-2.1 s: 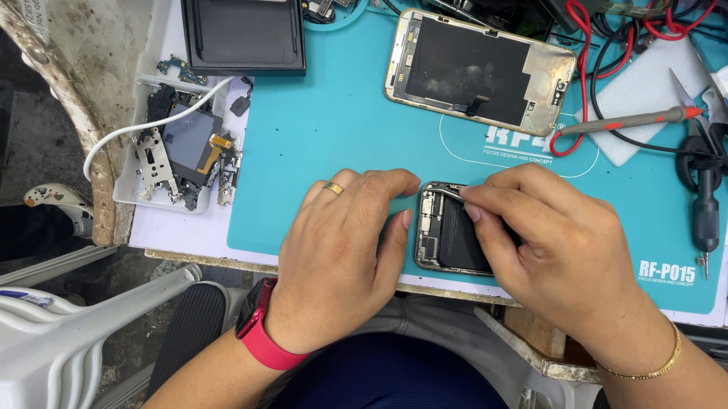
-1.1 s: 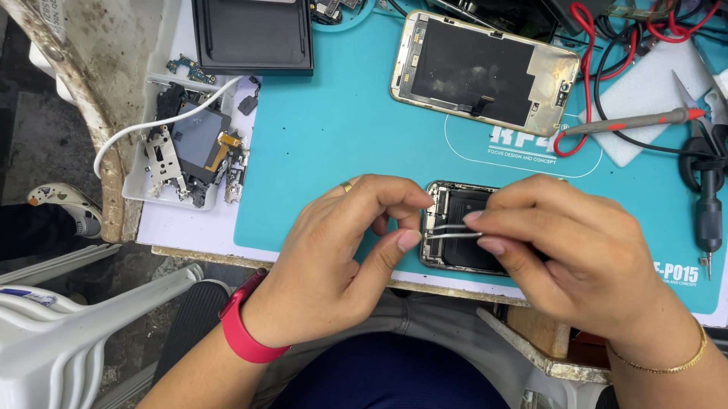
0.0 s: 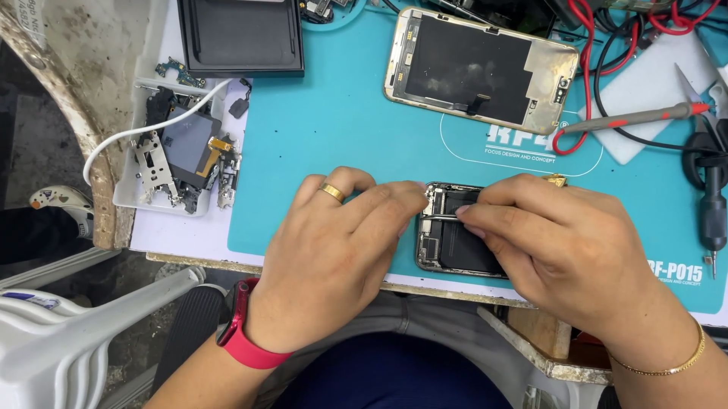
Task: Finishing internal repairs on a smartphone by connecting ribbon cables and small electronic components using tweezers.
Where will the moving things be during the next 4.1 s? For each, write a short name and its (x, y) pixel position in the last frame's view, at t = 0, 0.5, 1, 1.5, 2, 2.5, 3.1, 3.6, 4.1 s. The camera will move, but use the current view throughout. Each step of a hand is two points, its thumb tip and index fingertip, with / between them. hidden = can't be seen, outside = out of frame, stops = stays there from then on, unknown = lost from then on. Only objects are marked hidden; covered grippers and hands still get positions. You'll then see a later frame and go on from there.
curved metal tweezers: (453, 218) (452, 225) (452, 220) (486, 225) (454, 219) (452, 218) (444, 238) (447, 226) (450, 216)
right hand: (488, 214)/(468, 212) (490, 218)/(468, 221) (475, 223)/(462, 218) (485, 236)/(481, 216) (481, 219)/(470, 215) (493, 221)/(465, 212) (488, 260)/(461, 235) (478, 237)/(462, 226) (478, 225)/(461, 212)

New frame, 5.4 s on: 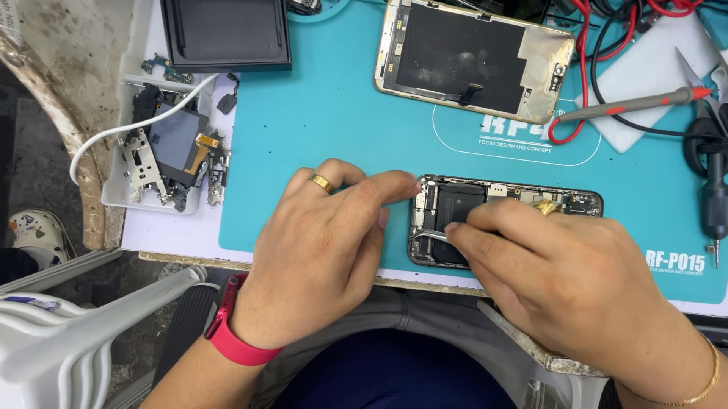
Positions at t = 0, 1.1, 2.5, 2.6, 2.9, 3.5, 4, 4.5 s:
curved metal tweezers: (441, 236) (446, 227) (442, 246) (449, 240) (449, 232) (443, 255) (453, 227) (455, 222)
left hand: (368, 209)/(410, 189) (376, 211)/(413, 188) (380, 212)/(414, 190) (380, 213)/(413, 189) (378, 212)/(413, 191) (411, 252)/(424, 219) (432, 402)/(437, 384) (400, 253)/(416, 252)
right hand: (476, 244)/(456, 230) (484, 228)/(463, 225) (483, 247)/(453, 245) (486, 243)/(462, 241) (488, 234)/(462, 227) (484, 241)/(457, 244) (497, 223)/(470, 221) (492, 218)/(470, 214)

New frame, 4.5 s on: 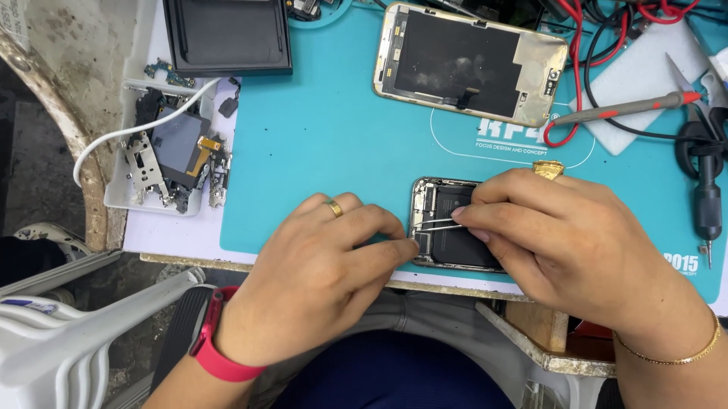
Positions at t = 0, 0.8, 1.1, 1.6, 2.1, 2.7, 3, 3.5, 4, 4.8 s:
curved metal tweezers: (450, 224) (445, 240) (445, 241) (456, 236) (504, 256) (514, 234) (504, 241) (504, 242) (503, 250) (506, 243)
left hand: (397, 255)/(412, 254) (384, 240)/(403, 242) (398, 238)/(404, 233) (396, 229)/(404, 213) (393, 233)/(406, 193) (405, 245)/(411, 204) (398, 242)/(414, 192) (401, 241)/(414, 192) (405, 242)/(414, 192) (400, 236)/(411, 192)
right hand: (487, 220)/(465, 216) (482, 234)/(458, 234) (483, 233)/(457, 235) (485, 235)/(465, 229) (537, 355)/(466, 246) (483, 243)/(472, 231) (475, 248)/(463, 243) (476, 249)/(460, 244) (473, 259)/(463, 259) (475, 251)/(462, 250)

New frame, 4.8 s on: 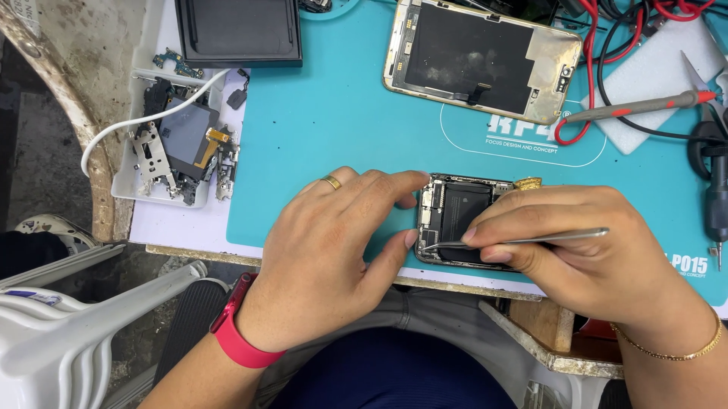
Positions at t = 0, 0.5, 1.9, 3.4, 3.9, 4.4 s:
curved metal tweezers: (518, 240) (519, 245) (515, 239) (518, 243) (523, 225) (556, 220)
left hand: (410, 230)/(423, 186) (402, 229)/(423, 186) (406, 225)/(428, 186) (371, 244)/(389, 254) (382, 206)/(402, 201) (392, 211)/(413, 195)
right hand: (486, 247)/(472, 246) (489, 253)/(471, 244) (481, 246)/(468, 239) (479, 246)/(474, 237) (487, 222)/(477, 208) (515, 225)/(511, 203)

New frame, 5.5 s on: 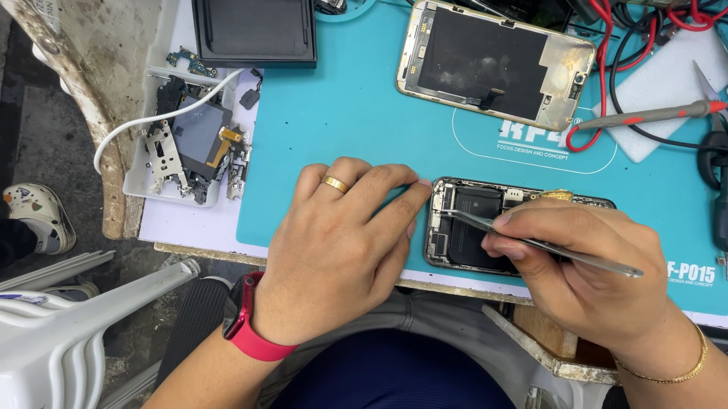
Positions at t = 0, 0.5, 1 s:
curved metal tweezers: (543, 244) (528, 244) (525, 240)

